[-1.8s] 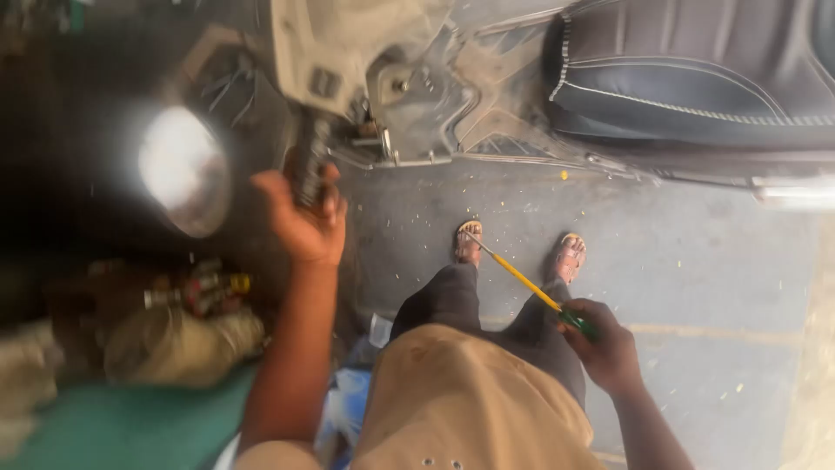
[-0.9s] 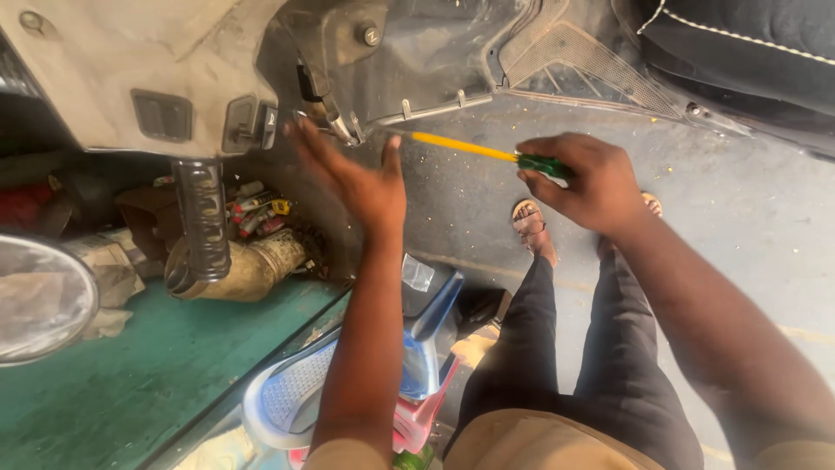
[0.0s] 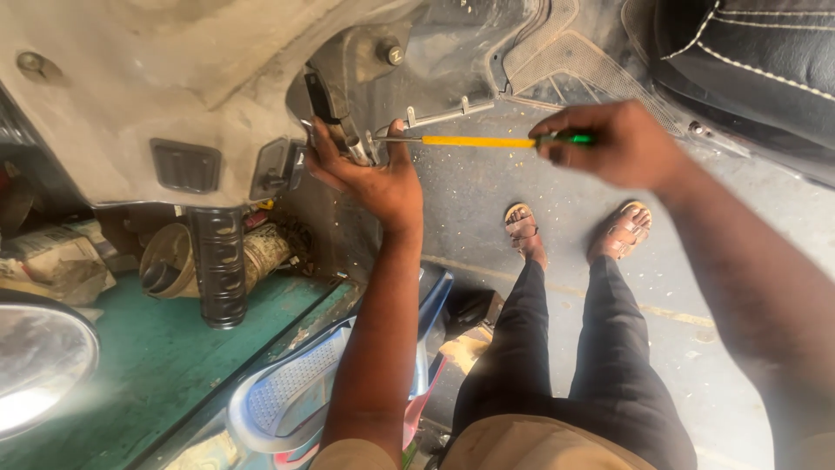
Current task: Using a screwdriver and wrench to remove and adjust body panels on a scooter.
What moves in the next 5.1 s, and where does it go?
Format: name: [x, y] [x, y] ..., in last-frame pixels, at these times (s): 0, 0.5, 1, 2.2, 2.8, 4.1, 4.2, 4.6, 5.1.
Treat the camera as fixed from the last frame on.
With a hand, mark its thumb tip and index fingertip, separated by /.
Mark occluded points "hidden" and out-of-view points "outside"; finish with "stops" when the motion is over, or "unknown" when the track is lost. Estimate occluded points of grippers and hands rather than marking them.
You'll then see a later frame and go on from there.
yellow screwdriver with green handle: [488, 141] [481, 120] [481, 122] [564, 77] [538, 73] [512, 84] [522, 99] [506, 134] [480, 129]
left hand: [401, 124]/[314, 121] [382, 130]/[310, 123] [373, 130]/[313, 125] [453, 103]/[454, 96] [450, 83]/[454, 71] [437, 104]/[441, 88] [436, 108]/[440, 98] [404, 136]/[407, 127] [376, 144]/[382, 132]
right hand: [549, 157]/[538, 134] [528, 129]/[549, 120] [521, 127]/[549, 105] [569, 86]/[562, 74] [540, 93]/[542, 74] [522, 99]/[511, 72] [546, 118]/[520, 83] [576, 154]/[526, 121] [545, 144]/[499, 115]

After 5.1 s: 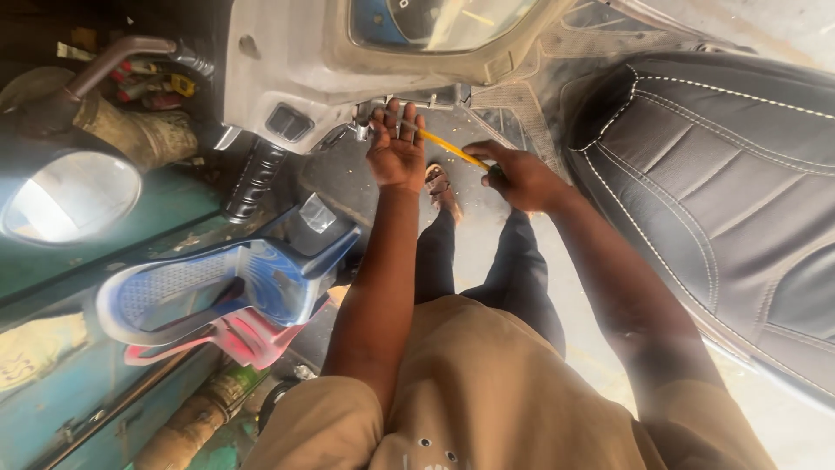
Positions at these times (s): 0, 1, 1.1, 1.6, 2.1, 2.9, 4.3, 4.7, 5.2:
yellow screwdriver with green handle: [453, 149] [453, 130] [452, 127] [449, 128] [449, 127] [459, 131] [438, 136] [441, 126] [439, 123]
left hand: [373, 121]/[380, 114] [394, 123]/[384, 111] [410, 121]/[403, 116] [418, 121]/[408, 105] [421, 116]/[410, 95] [378, 119]/[380, 108] [391, 107]/[396, 108] [409, 99]/[407, 88] [408, 98]/[406, 85]
right hand: [489, 180]/[470, 149] [481, 147]/[481, 130] [481, 141]/[481, 124] [473, 144]/[476, 132] [466, 139]/[468, 130] [466, 142]/[472, 123] [466, 162]/[460, 144] [463, 149]/[460, 134] [458, 144]/[454, 128]

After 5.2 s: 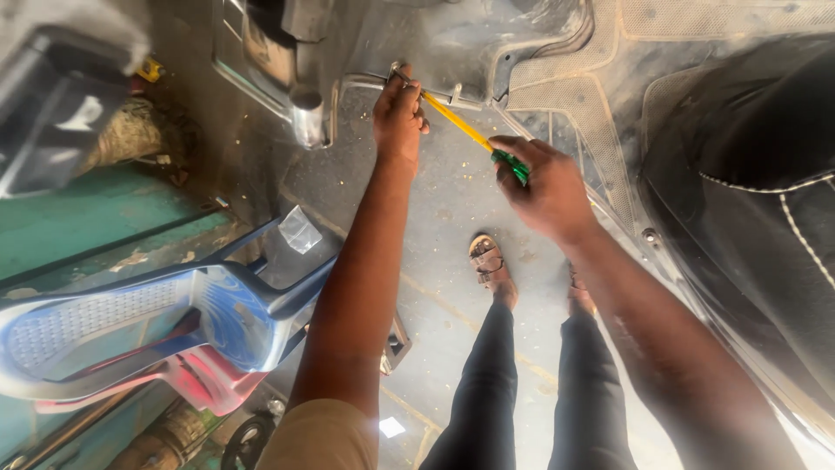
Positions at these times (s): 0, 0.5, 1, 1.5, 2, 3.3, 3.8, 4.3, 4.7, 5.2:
yellow screwdriver with green handle: [463, 127] [458, 118] [453, 124] [460, 125] [454, 123] [473, 141] [478, 122] [488, 133] [479, 151] [470, 162]
left hand: [415, 86]/[413, 66] [437, 92]/[444, 97] [429, 102]/[438, 89] [439, 102]/[446, 94] [439, 111]/[452, 105] [413, 76]/[409, 62] [401, 69]/[393, 54] [408, 64]/[397, 43] [400, 66]/[391, 46] [402, 68]/[392, 49]
right hand: [499, 165]/[493, 137] [475, 149]/[479, 122] [478, 172]/[483, 130] [521, 146]/[494, 148] [502, 161]/[493, 151] [537, 178]/[555, 148] [543, 152]/[556, 134] [554, 163]/[579, 131] [545, 180]/[577, 149] [529, 199]/[553, 170]

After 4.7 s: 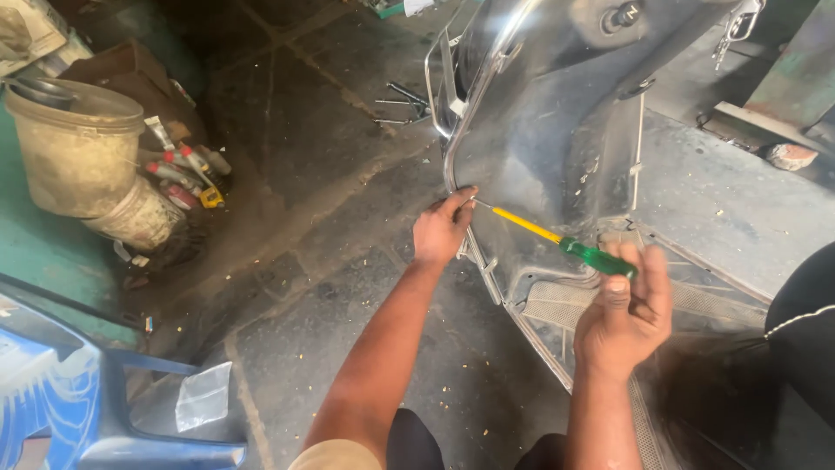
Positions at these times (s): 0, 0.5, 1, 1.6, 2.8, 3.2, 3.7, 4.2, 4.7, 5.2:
yellow screwdriver with green handle: [551, 235] [540, 242] [539, 240] [538, 254] [531, 248] [522, 246] [555, 287] [556, 327] [544, 317] [543, 312]
left hand: [471, 205]/[472, 189] [473, 205]/[473, 188] [474, 207]/[475, 190] [472, 210]/[472, 193] [465, 209]/[466, 195] [464, 211]/[465, 198] [473, 208]/[465, 208] [500, 287]/[503, 290] [500, 276]/[504, 271] [500, 273]/[503, 270]
right hand: [616, 276]/[650, 251] [594, 297]/[624, 269] [598, 290]/[619, 268] [594, 287]/[599, 283] [558, 276]/[577, 276] [543, 270]/[563, 267] [586, 328]/[594, 306] [577, 361]/[583, 337] [566, 347]/[569, 323] [566, 336]/[573, 320]

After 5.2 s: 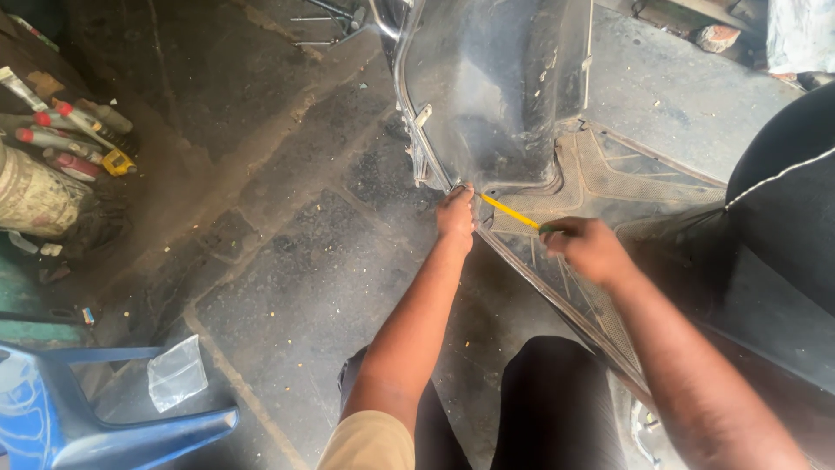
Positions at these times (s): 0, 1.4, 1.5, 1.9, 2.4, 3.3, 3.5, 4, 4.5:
left hand: [470, 189]/[473, 185] [507, 190]/[517, 202] [504, 192]/[521, 199] [504, 193]/[516, 202] [505, 193]/[517, 204] [510, 198]/[521, 208] [501, 197]/[520, 197] [503, 196]/[527, 195] [463, 174]/[473, 178]
right hand: [547, 236]/[551, 221] [553, 230]/[544, 219] [543, 231]/[547, 211] [558, 236]/[543, 218] [548, 241]/[548, 226] [552, 253]/[555, 222] [577, 239]/[553, 252] [576, 237]/[550, 251] [553, 251]/[553, 244]

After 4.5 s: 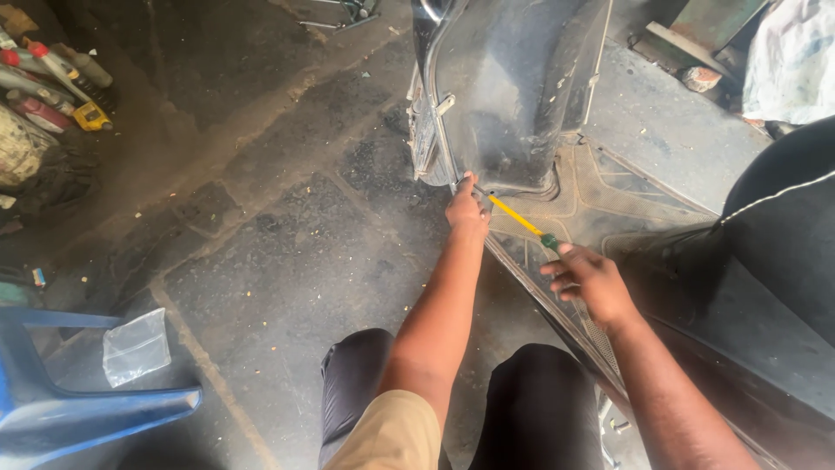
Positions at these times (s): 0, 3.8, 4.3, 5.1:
yellow screwdriver with green handle: [526, 223] hidden hidden [522, 287]
bent chrome trim strip: [429, 86] [169, 320] stops
left hand: [468, 172]/[477, 178] [243, 304]/[239, 293] [224, 323]/[222, 330] [411, 201]/[397, 183]

